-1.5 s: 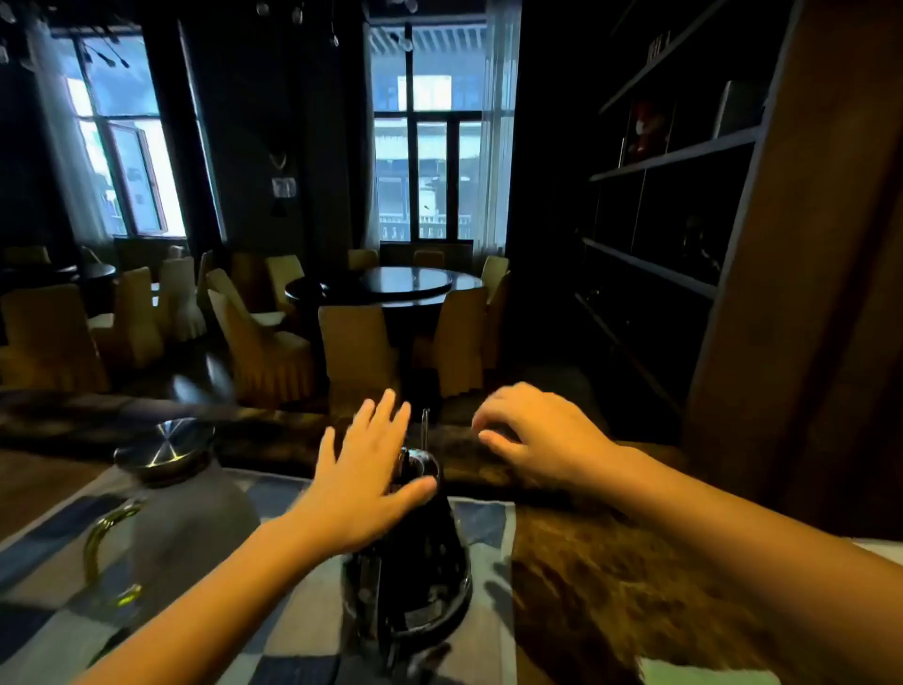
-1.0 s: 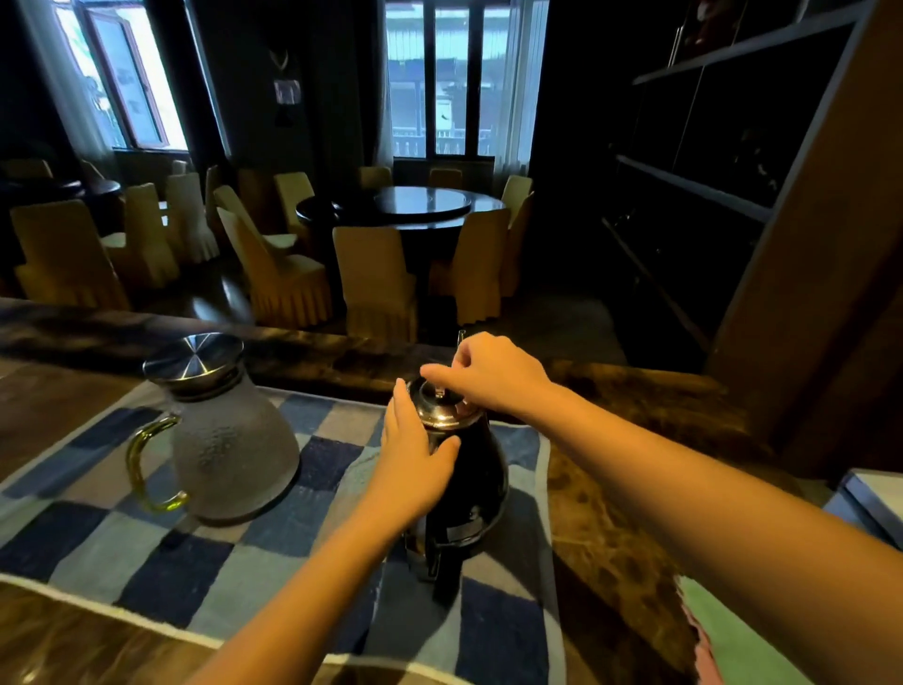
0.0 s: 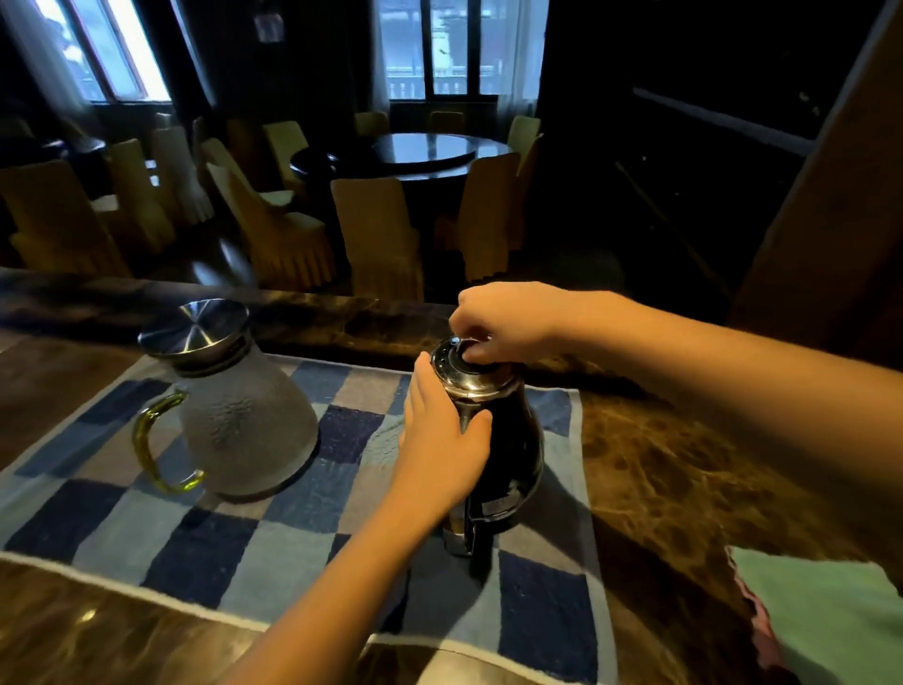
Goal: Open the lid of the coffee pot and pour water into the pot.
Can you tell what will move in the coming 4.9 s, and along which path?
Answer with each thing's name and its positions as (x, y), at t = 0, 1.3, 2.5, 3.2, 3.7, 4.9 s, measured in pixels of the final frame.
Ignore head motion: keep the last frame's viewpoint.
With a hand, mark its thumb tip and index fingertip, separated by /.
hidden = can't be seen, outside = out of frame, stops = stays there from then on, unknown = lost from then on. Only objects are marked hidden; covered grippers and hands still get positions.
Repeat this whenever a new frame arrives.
small round steel coffee pot lid: (474, 367) (550, 364) (622, 432) stops
textured glass pitcher with steel top and yellow handle: (237, 411) (237, 411) (237, 411) (237, 411) (232, 401) (391, 270)
left hand: (487, 409)/(437, 344) (482, 408)/(445, 342) (494, 403)/(468, 355) (131, 532)/(156, 512) (168, 439)/(196, 398) (312, 298)/(340, 292)
right hand: (457, 351)/(471, 346) (519, 332)/(553, 355) (526, 340)/(521, 339) (135, 433)/(139, 444) (151, 414)/(129, 447) (297, 90)/(342, 138)

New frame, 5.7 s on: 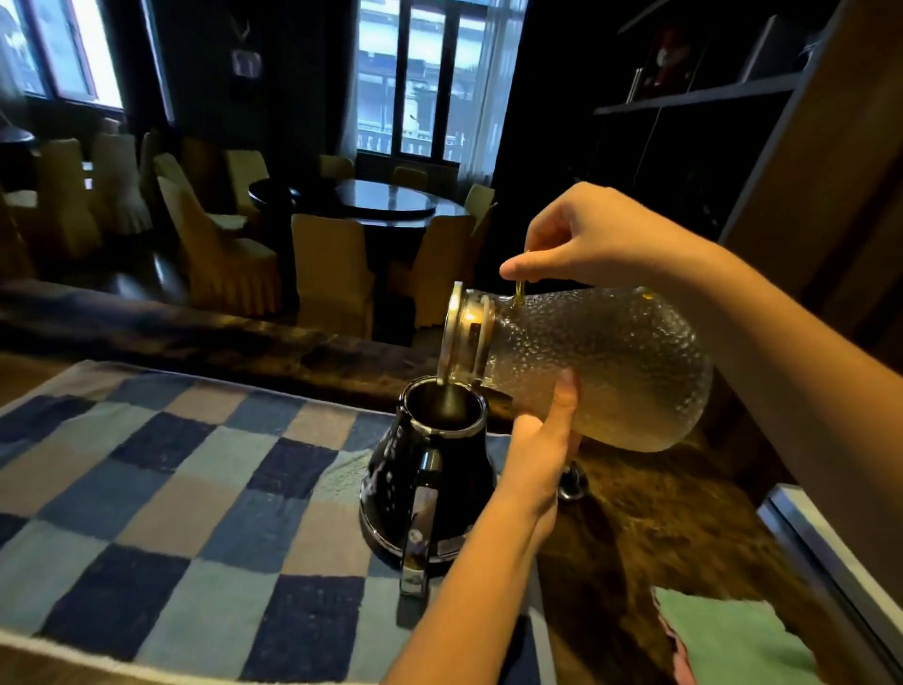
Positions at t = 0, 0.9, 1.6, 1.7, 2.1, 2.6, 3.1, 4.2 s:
textured glass pitcher with steel top and yellow handle: (581, 362) (549, 358) (547, 363) (547, 364) (546, 363) (547, 360) (561, 375) (588, 366)
left hand: (592, 377)/(577, 381) (562, 352)/(562, 372) (565, 376)/(558, 382) (559, 375)/(554, 387) unknown
right hand: (490, 271)/(525, 282) (446, 302)/(501, 279) (444, 310)/(487, 291) (444, 310)/(487, 291) (435, 315)/(469, 288) (439, 313)/(474, 287) (460, 304)/(507, 287) (680, 244)/(669, 308)

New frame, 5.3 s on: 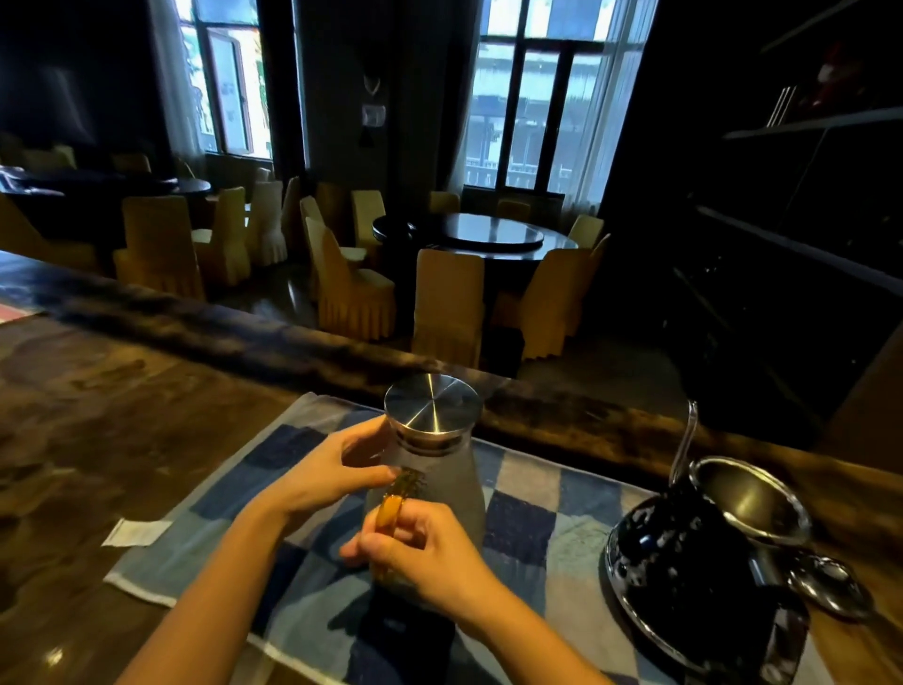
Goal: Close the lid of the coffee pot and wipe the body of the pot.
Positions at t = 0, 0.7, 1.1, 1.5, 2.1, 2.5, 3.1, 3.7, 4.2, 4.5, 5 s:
small round steel coffee pot lid: (831, 585) (831, 585) (831, 585) (815, 581) (729, 486) (693, 493) (709, 491) (715, 489) stops
left hand: (412, 483)/(404, 415) (470, 429)/(460, 361) outside/(716, 427) (810, 556)/(714, 455) (856, 563)/(729, 465) (830, 547)/(713, 465) (794, 542)/(713, 465) (815, 547)/(711, 471) (790, 542)/(697, 462) (798, 553)/(699, 460) (828, 535)/(760, 433)
right hand: (362, 532)/(357, 534) (589, 489)/(562, 442) (828, 518)/(801, 453) (844, 589)/(839, 562) (742, 452)/(792, 476) (714, 451)/(741, 475) (735, 460)/(733, 444) (746, 504)/(747, 489) (758, 491)/(738, 457) outside outside

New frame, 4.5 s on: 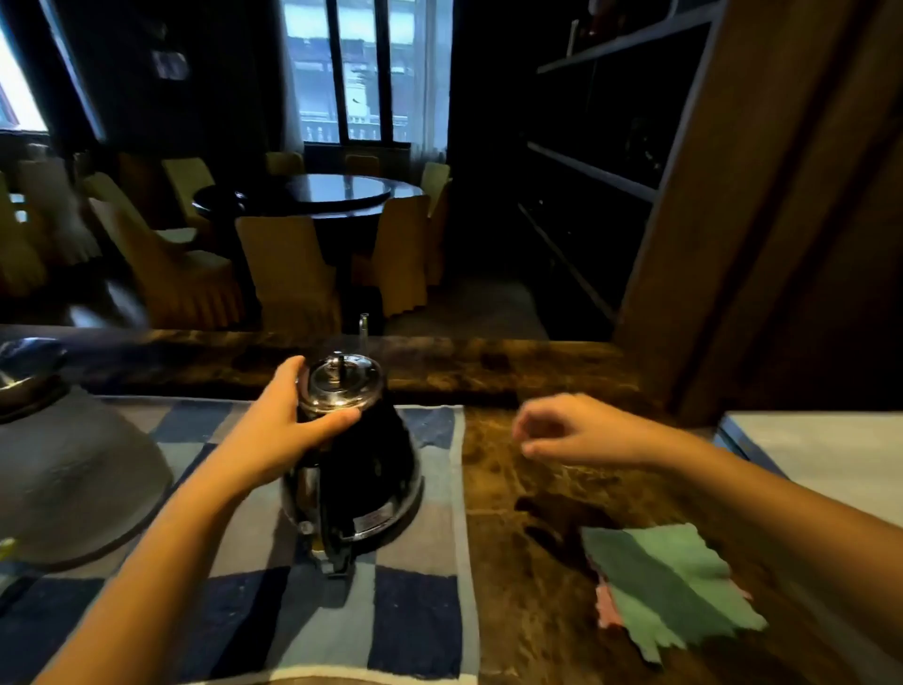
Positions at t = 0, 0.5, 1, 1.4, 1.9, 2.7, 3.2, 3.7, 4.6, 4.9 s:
green and pink cleaning cloth: (669, 586) (667, 588) (547, 358) (408, 433) (403, 430) (394, 430) (399, 428) (399, 425) (396, 410) (402, 425)
left hand: (366, 417)/(319, 361) (401, 396)/(356, 325) (396, 381)/(363, 336) (378, 359)/(367, 344) (376, 358)/(369, 339) (368, 365)/(364, 345) (383, 379)/(357, 341) (384, 377)/(353, 338) (383, 382)/(349, 341) (391, 382)/(351, 342)
right hand: (519, 449)/(511, 441) (671, 596)/(686, 567) (521, 376)/(528, 344) (413, 410)/(399, 429) (404, 428)/(397, 389) (398, 394)/(373, 395) (399, 392)/(373, 388) (413, 402)/(390, 395) (373, 373)/(347, 395) (396, 392)/(376, 374)

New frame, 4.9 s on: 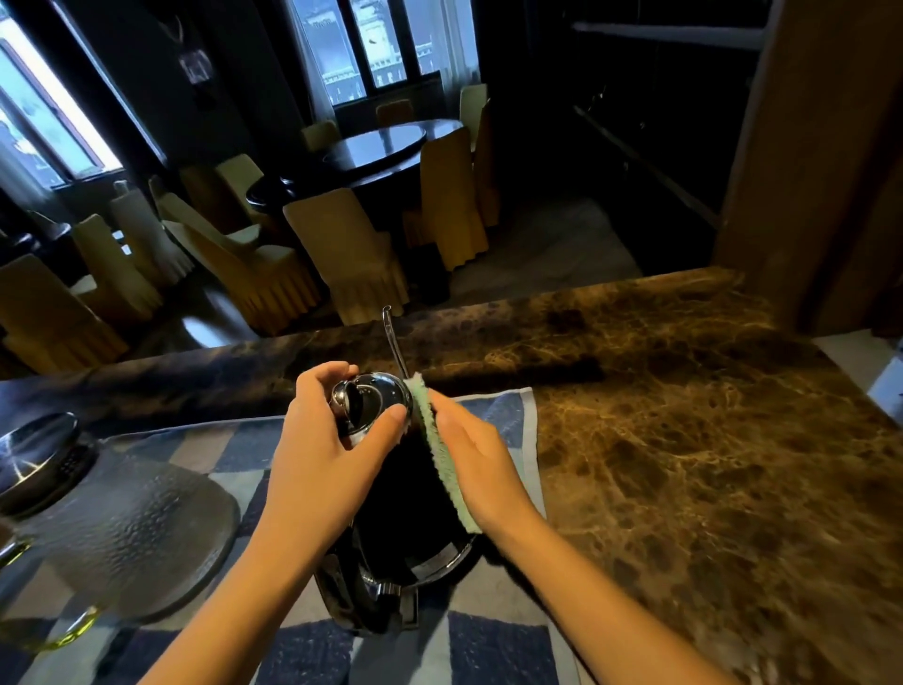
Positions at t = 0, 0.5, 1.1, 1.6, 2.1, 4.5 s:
green and pink cleaning cloth: (442, 455) (454, 434) (418, 403) (433, 417) (433, 445) (157, 561)
left hand: (409, 415)/(358, 364) (411, 414)/(360, 368) (407, 410)/(363, 378) (406, 408)/(360, 374) (409, 407)/(356, 370) (8, 455)/(120, 431)
right hand: (430, 408)/(406, 386) (420, 384)/(409, 407) (407, 335)/(362, 386) (400, 362)/(374, 406) (415, 372)/(393, 355) (141, 429)/(162, 423)

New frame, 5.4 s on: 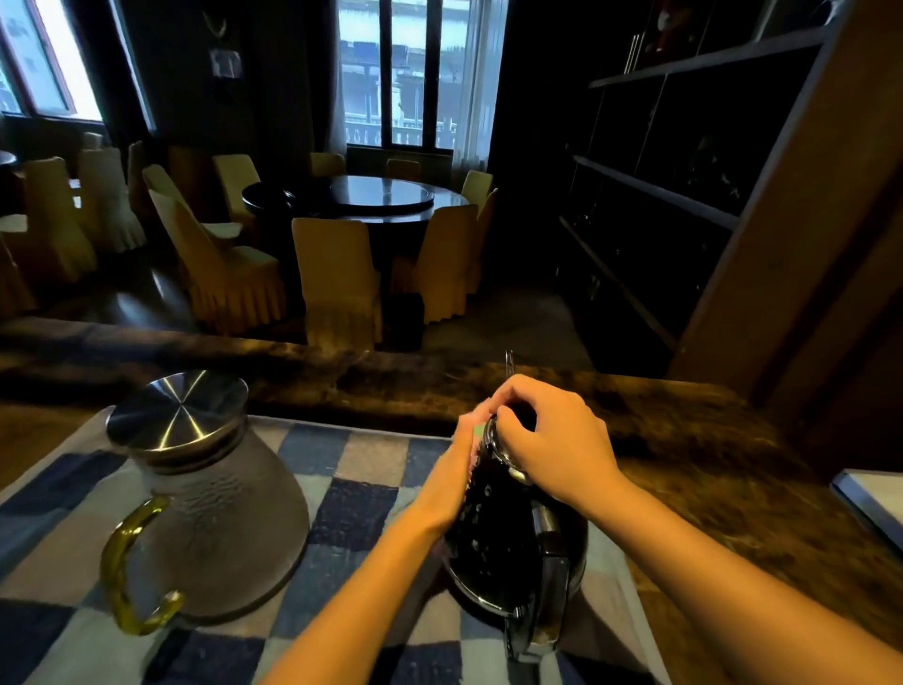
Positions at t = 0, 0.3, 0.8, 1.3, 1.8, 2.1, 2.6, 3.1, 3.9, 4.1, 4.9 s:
green and pink cleaning cloth: (481, 436) (478, 472) (485, 486) (477, 487) (460, 529) (461, 458) (482, 476) (468, 522) (491, 451) (471, 477) (463, 488)
left hand: (484, 405)/(513, 406) (466, 398)/(506, 416) (474, 398)/(505, 403) (478, 396)/(510, 399) (483, 510)/(461, 470) (475, 432)/(474, 406) (510, 465)/(504, 414) (513, 530)/(489, 462) (489, 390)/(507, 384) (483, 447)/(492, 469) (486, 455)/(495, 462)
right hand: (501, 403)/(493, 410) (499, 401)/(491, 412) (504, 401)/(489, 410) (504, 401)/(487, 408) (511, 402)/(488, 410) (515, 399)/(489, 410) (509, 394)/(490, 409) (519, 397)/(488, 408) (521, 395)/(493, 402) (520, 397)/(490, 405) (525, 393)/(509, 378)

